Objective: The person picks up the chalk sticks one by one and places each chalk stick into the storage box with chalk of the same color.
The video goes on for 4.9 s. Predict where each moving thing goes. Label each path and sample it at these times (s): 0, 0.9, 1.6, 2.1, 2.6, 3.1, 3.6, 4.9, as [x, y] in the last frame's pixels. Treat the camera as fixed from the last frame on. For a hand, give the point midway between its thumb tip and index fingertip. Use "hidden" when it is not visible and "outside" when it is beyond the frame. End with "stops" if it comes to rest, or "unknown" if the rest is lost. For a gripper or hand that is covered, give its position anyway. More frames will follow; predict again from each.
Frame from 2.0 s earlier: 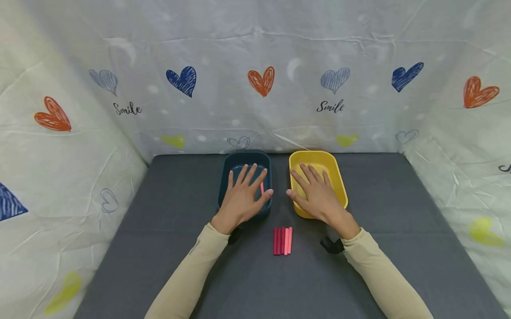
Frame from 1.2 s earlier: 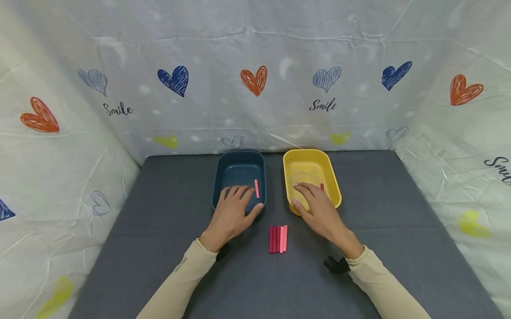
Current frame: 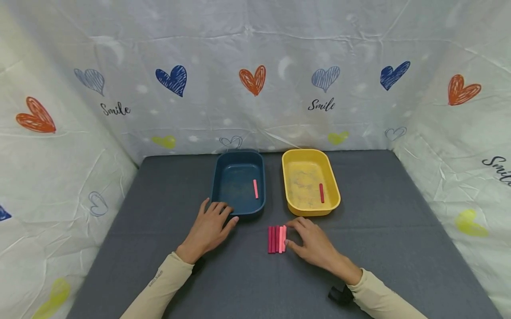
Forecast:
light pink chalk stick: [284, 238] [284, 238] [285, 237] [282, 226] [276, 210] [266, 196] [254, 181] [227, 178]
right hand: [269, 231] [268, 237] [269, 236] [266, 227] [261, 210] [250, 196] [238, 182] [213, 177]

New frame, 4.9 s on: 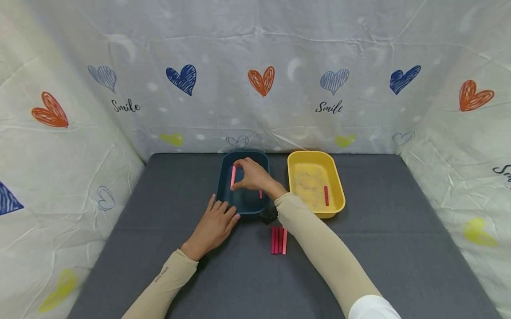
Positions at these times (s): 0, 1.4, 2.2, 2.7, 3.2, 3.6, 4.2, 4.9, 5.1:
light pink chalk stick: [233, 177] [234, 187] stops
right hand: [218, 176] [217, 182] [224, 183] [234, 193] [242, 205] [254, 216] [265, 230] [267, 237] [267, 239]

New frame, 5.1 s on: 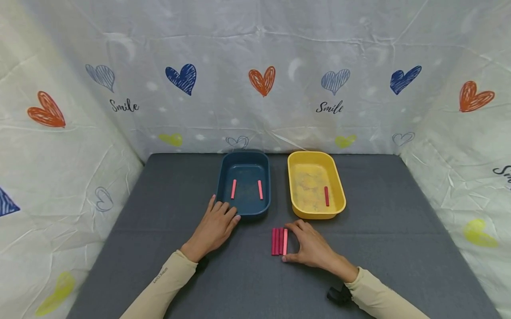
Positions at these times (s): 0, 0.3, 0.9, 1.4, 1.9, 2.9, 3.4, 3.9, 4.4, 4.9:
light pink chalk stick: [285, 242] [285, 242] [286, 241] [291, 235] [289, 226] [270, 206] [262, 196] [253, 186] [245, 179] [240, 178]
right hand: [268, 240] [268, 240] [269, 240] [273, 234] [271, 225] [252, 204] [245, 195] [237, 185] [228, 178] [224, 177]

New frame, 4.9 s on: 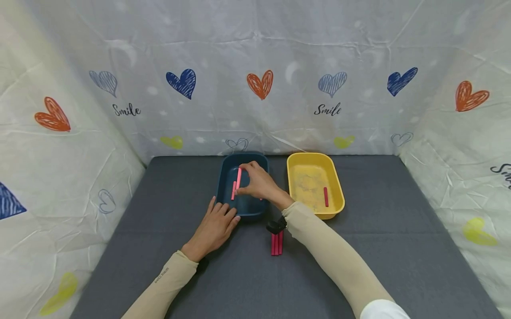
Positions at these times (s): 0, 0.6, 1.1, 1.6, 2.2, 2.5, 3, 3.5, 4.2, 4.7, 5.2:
light pink chalk stick: [239, 179] [237, 184] [238, 186] [238, 190] stops
right hand: [224, 178] [221, 183] [223, 185] [222, 189] [222, 187] [222, 179] [226, 178] [235, 184] [258, 196] [275, 198] [287, 202]

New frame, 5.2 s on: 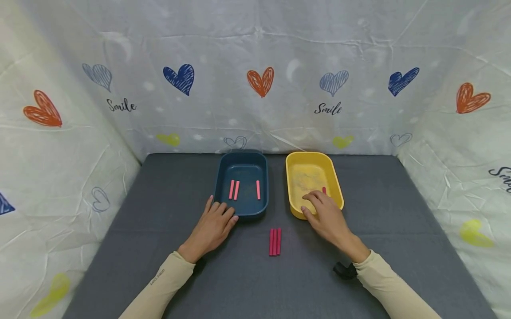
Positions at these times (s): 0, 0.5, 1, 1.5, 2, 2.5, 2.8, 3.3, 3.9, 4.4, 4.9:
left hand: [221, 215] [221, 215] [221, 215] [222, 215] [221, 215] [224, 212] [231, 210] [248, 222] [257, 231] [257, 236] [257, 240]
right hand: [286, 202] [293, 208] [301, 210] [304, 213] stops

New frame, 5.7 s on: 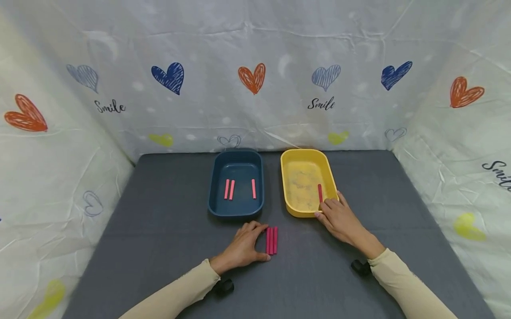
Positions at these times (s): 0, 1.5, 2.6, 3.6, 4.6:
dark red chalk stick: [268, 241] [271, 231] [296, 193] [312, 180] [315, 184]
left hand: [254, 238] [258, 229] [283, 193] [296, 180] [301, 186]

